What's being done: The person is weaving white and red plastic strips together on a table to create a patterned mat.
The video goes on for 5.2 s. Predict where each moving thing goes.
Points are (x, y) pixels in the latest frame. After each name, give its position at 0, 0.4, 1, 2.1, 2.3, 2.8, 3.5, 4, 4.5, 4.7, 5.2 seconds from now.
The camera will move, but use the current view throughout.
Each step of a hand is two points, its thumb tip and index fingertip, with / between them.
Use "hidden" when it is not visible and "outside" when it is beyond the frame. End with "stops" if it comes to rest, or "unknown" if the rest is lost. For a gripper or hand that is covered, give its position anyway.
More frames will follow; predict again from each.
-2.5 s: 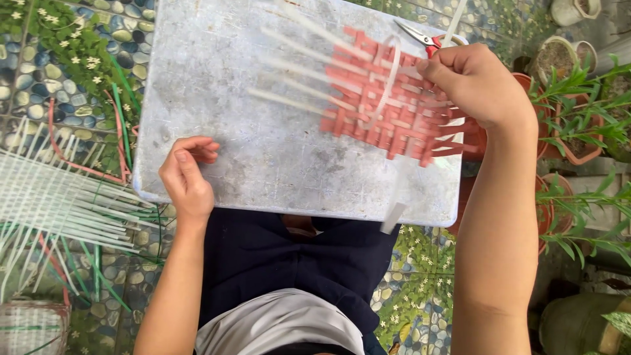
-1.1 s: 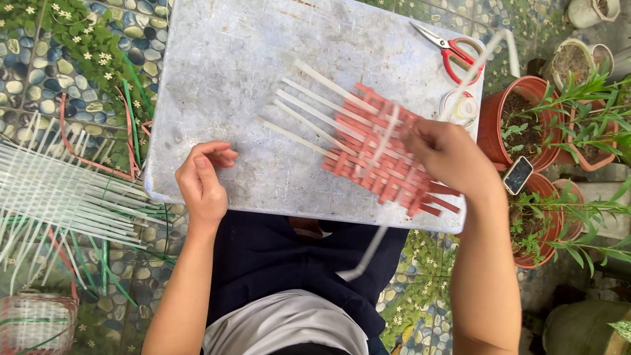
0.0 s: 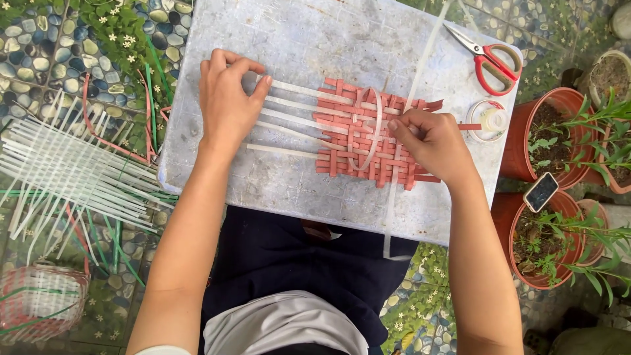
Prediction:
left hand: (268, 78)/(263, 74) (274, 76)/(276, 87) (280, 77)/(280, 88) (285, 70)/(281, 88) (251, 45)/(261, 45) (272, 71)/(273, 65) (306, 89)/(300, 94) (316, 91)/(311, 94) (322, 95)/(311, 101) stops
right hand: (395, 124)/(405, 142) (393, 126)/(402, 143) (305, 82)/(302, 85) (303, 82)/(299, 82) (357, 66)/(345, 52) (444, 126)/(433, 124) (363, 75)/(351, 76) (373, 80)/(364, 84) (362, 91)/(357, 92) stops

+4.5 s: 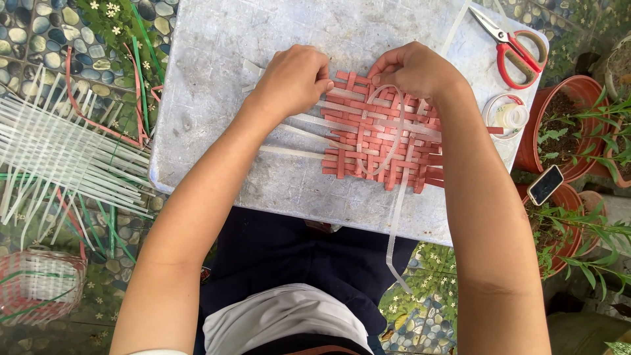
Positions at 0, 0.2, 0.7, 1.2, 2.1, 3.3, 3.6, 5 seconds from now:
left hand: (330, 84)/(318, 92) (329, 85)/(318, 94) (328, 84)/(319, 92) (329, 83)/(316, 92) (321, 83)/(312, 89) (268, 63)/(253, 55) (269, 59)/(259, 63) (335, 90)/(317, 92)
right hand: (375, 82)/(370, 83) (375, 80)/(369, 84) (375, 82)/(368, 85) (417, 86)/(389, 87) (401, 91)/(389, 88) stops

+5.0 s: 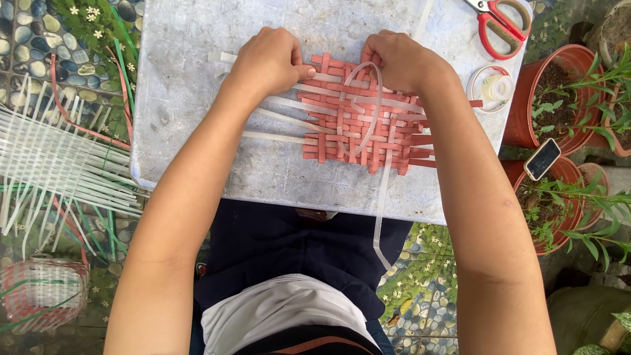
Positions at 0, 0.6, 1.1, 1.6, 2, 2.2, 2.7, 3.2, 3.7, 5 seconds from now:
left hand: (313, 73)/(295, 76) (320, 76)/(299, 74) (275, 63)/(265, 60) (267, 49)/(254, 47) (266, 28)/(257, 37) (267, 41)/(265, 49) (275, 43)/(279, 36) (276, 76)/(288, 86) (279, 70)/(289, 86) (268, 23)/(285, 27)
right hand: (384, 70)/(368, 68) (394, 68)/(368, 68) (374, 75)/(367, 66) (374, 74)/(368, 65) (388, 66)/(371, 69) (395, 63)/(368, 68) (315, 79)/(315, 56) (318, 86)/(322, 75) (314, 80)/(316, 81) (323, 71)/(319, 73)

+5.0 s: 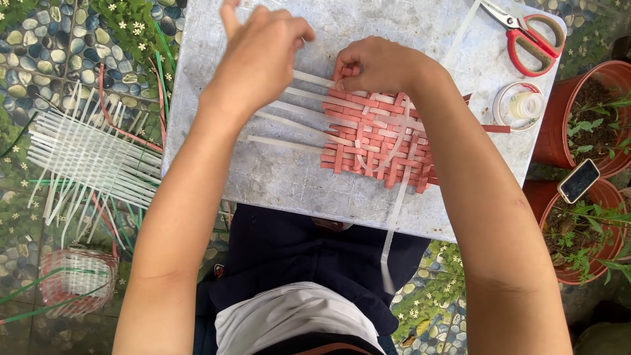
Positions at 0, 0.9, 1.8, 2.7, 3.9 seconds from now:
red and white woven strip mat: (380, 128) (379, 131) (382, 133) (377, 141) (398, 139)
left hand: (292, 42)/(308, 45) (237, 92)/(260, 71) (215, 170)/(226, 153) stops
right hand: (343, 87)/(339, 88) (466, 45)/(457, 43) (410, 136)/(420, 124) (413, 112)/(431, 128) (441, 114)/(453, 124)

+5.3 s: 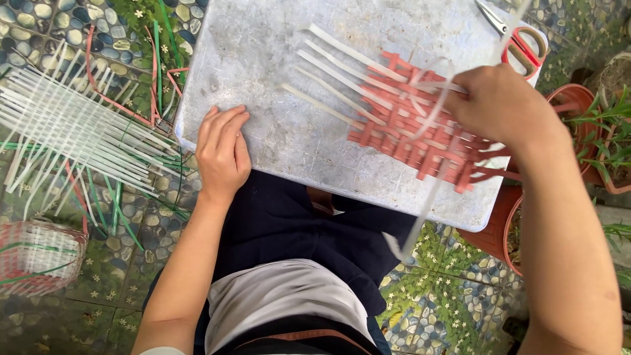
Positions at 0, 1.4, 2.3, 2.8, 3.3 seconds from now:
red and white woven strip mat: (418, 120) (480, 138) (378, 78) stops
right hand: (448, 95)/(469, 117) (530, 132)/(554, 146) (462, 73)/(464, 58) (470, 151)/(455, 159) (485, 152)/(476, 157)

